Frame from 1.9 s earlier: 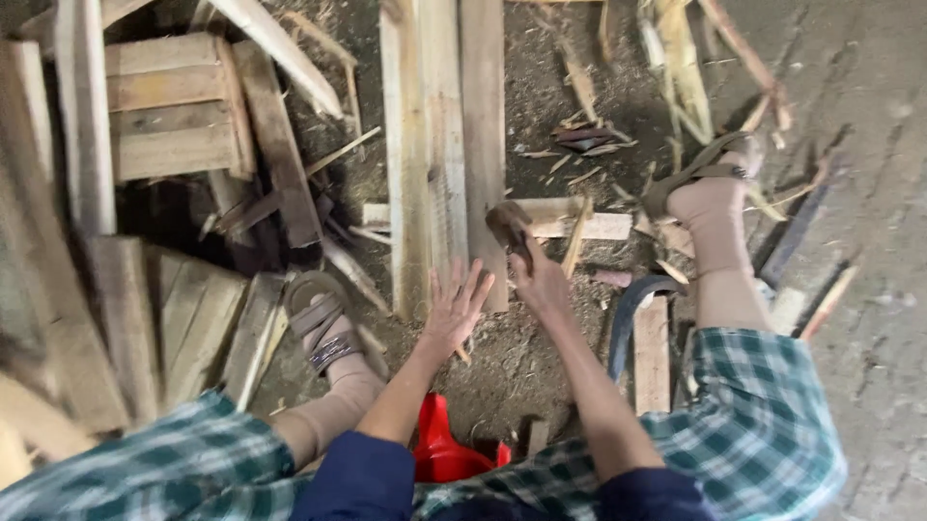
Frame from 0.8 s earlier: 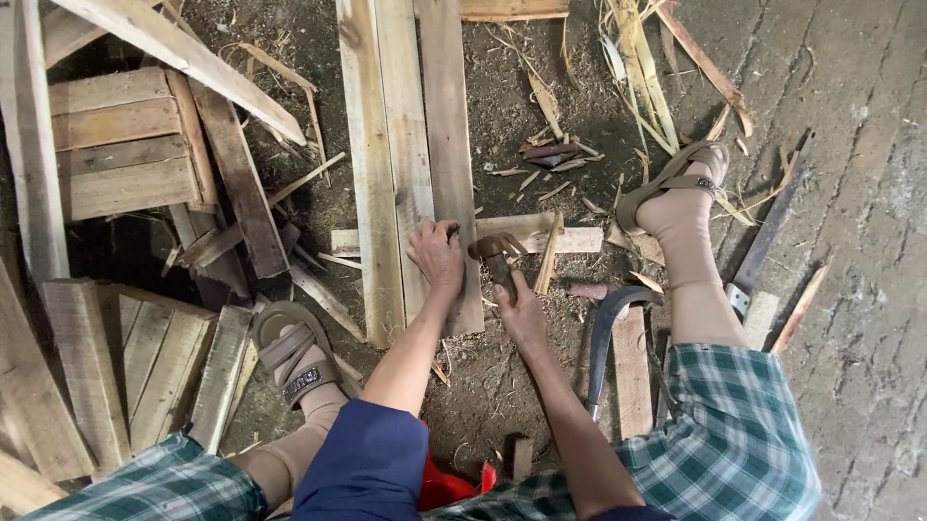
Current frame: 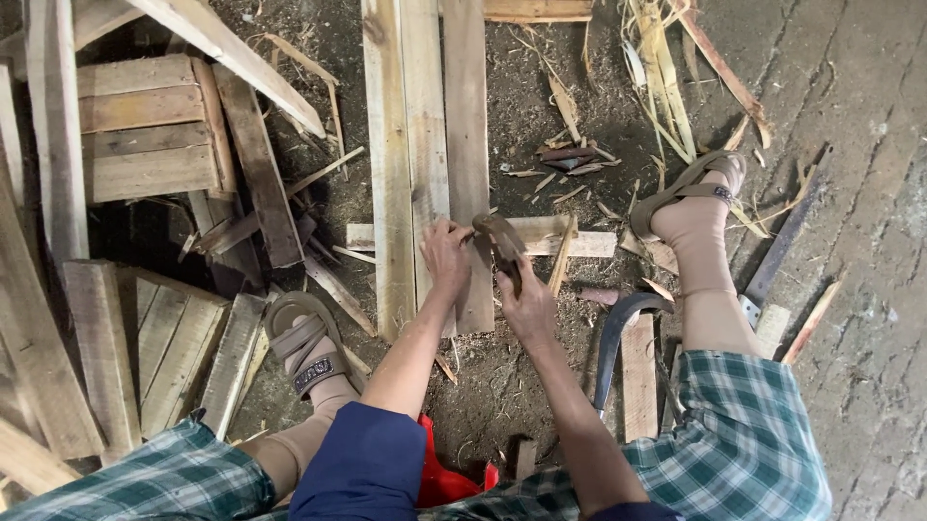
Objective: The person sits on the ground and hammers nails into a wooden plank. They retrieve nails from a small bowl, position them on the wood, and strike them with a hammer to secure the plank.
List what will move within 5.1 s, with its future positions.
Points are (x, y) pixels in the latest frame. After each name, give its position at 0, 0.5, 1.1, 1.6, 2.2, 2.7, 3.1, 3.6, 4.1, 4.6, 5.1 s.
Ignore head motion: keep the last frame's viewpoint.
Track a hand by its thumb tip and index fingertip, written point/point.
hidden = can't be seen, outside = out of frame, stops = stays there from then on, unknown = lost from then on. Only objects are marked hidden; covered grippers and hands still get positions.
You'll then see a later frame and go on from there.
claw hammer: (511, 268) (509, 268) (512, 266) (515, 271) (541, 281) (517, 267) (512, 269) (540, 296) (538, 344) stops
long gray-brown wooden plank: (466, 152) (466, 152) (466, 152) (466, 152) (466, 152) (466, 152) (466, 152) (466, 152) (466, 152) (477, 147) (493, 152)
left hand: (461, 236)/(470, 233) (461, 238)/(470, 232) (459, 248)/(474, 235) (454, 246)/(468, 234) (459, 255)/(476, 230) (457, 259)/(473, 230) (459, 263)/(472, 230) (424, 251)/(427, 222) (416, 268)/(424, 254) (418, 277)/(425, 263) (419, 277)/(424, 263)
right hand: (501, 275)/(509, 255) (499, 274)/(506, 254) (497, 273)/(507, 251) (500, 279)/(508, 262) (523, 282)/(536, 267) (500, 270)/(511, 252) (496, 277)/(510, 251) (526, 278)/(530, 290) (538, 312)/(557, 322) (511, 303)/(506, 298) (539, 299)/(531, 292)

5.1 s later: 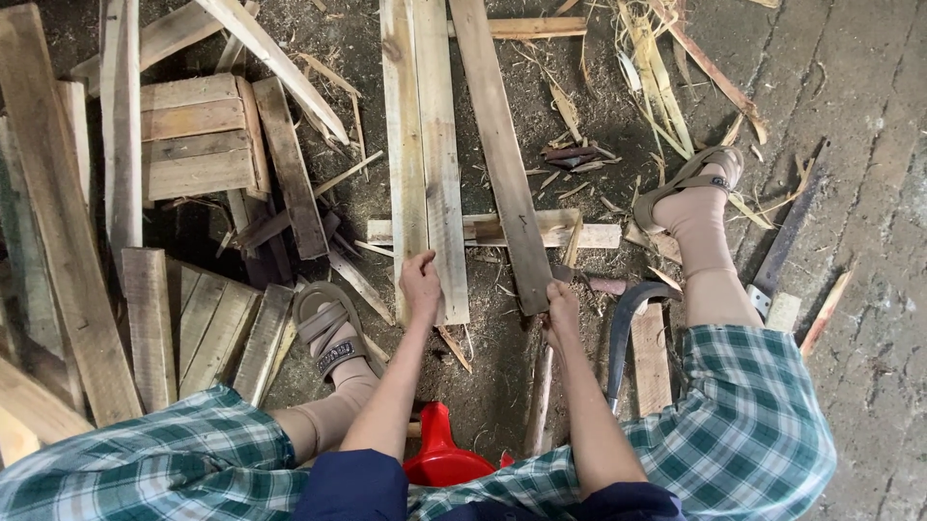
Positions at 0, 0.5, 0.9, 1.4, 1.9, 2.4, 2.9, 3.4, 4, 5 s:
long gray-brown wooden plank: (501, 148) (487, 148) (476, 149) stops
left hand: (435, 267)/(440, 254) (437, 268)/(441, 256) (440, 268)/(440, 256) (482, 291)/(475, 258) (486, 306)/(479, 266) (476, 319)/(485, 278) (471, 300)/(486, 276) (469, 302)/(486, 276) (481, 318)/(486, 276) (488, 323)/(481, 274)
right hand: (548, 284)/(541, 278) (520, 292)/(519, 289) (501, 293)/(494, 288) (491, 285)/(490, 277) (502, 264)/(508, 250) (490, 248)/(497, 222) (478, 237)/(494, 224) (481, 237)/(481, 223) (482, 228)/(483, 226) (498, 275)/(493, 284)

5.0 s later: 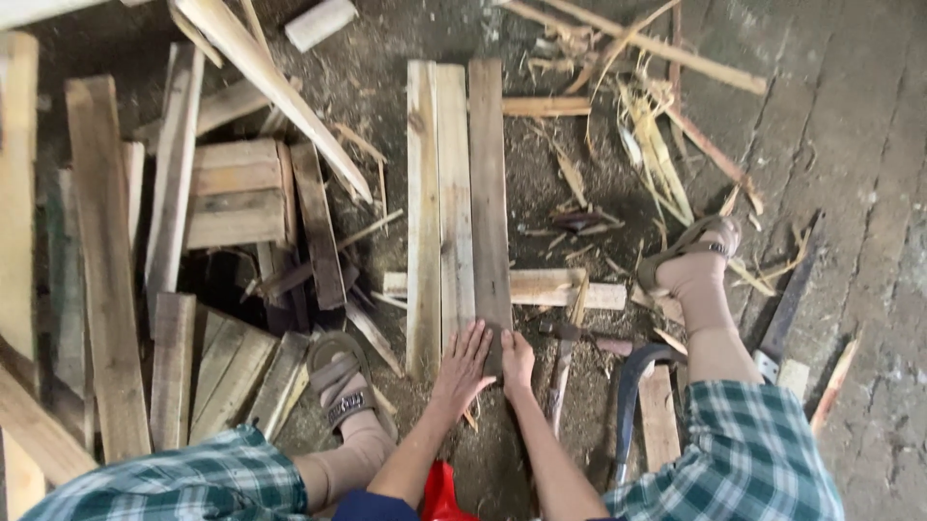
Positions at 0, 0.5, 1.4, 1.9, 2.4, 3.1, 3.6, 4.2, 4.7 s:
left hand: (496, 382)/(490, 332) (498, 379)/(492, 330) (474, 364)/(492, 334) (472, 363)/(492, 332) (490, 382)/(489, 333) (493, 384)/(487, 335) (487, 387)/(489, 337) (481, 358)/(492, 334) (490, 362)/(494, 336)
right hand: (506, 333)/(501, 341) (506, 322)/(505, 328) (510, 324)/(508, 324) (507, 321)/(506, 326) (507, 321)/(508, 324) (509, 322)/(509, 326) (504, 325)/(502, 328) stops

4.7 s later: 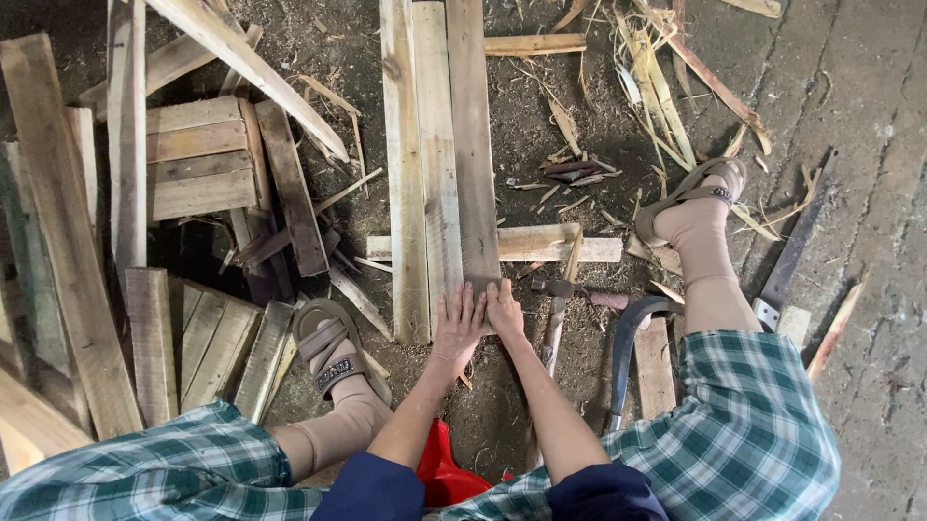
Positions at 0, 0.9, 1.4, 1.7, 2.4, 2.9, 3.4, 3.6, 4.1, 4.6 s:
claw hammer: (552, 343) (560, 319) (522, 295) (514, 280) (524, 277) (549, 278) (533, 299) (530, 305) (557, 311) (549, 338)
left hand: (481, 320)/(484, 294) (471, 321)/(487, 292) (467, 321)/(486, 291) (467, 322)/(487, 291) (466, 324)/(486, 292) (488, 340)/(487, 293) (489, 318)/(489, 290) (511, 337)/(508, 345) (465, 314)/(465, 322) (470, 321)/(462, 330)
right hand: (490, 285)/(492, 289) (540, 328)/(550, 335) (514, 302)/(523, 306) (510, 292)/(520, 290) (517, 288)/(521, 289) (534, 284)/(541, 289) (522, 314)/(533, 323) (523, 312)/(531, 322) (546, 318)/(555, 323) (542, 340)/(546, 323)

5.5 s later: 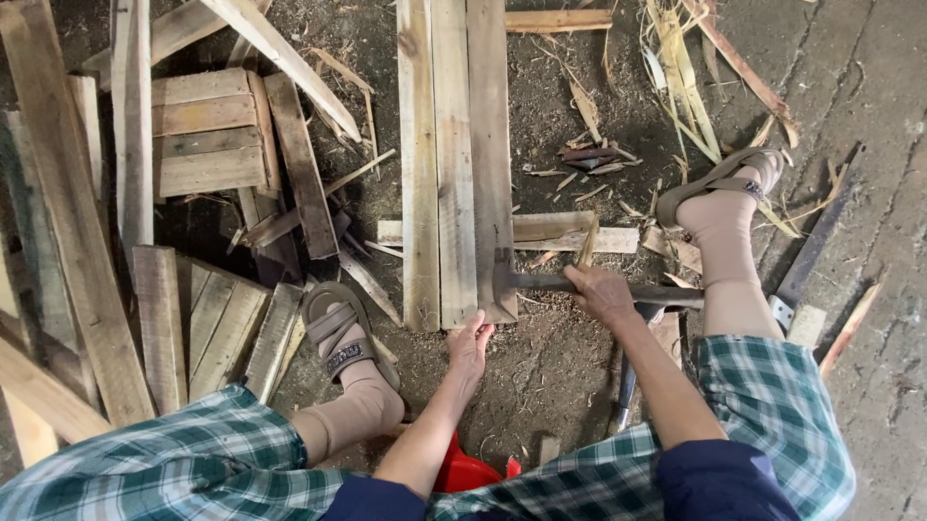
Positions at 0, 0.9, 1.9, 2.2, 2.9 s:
right hand: (573, 292)/(575, 282) (560, 283)/(561, 271) (549, 289)/(555, 283) (566, 288)/(569, 289) (502, 231)/(508, 226)

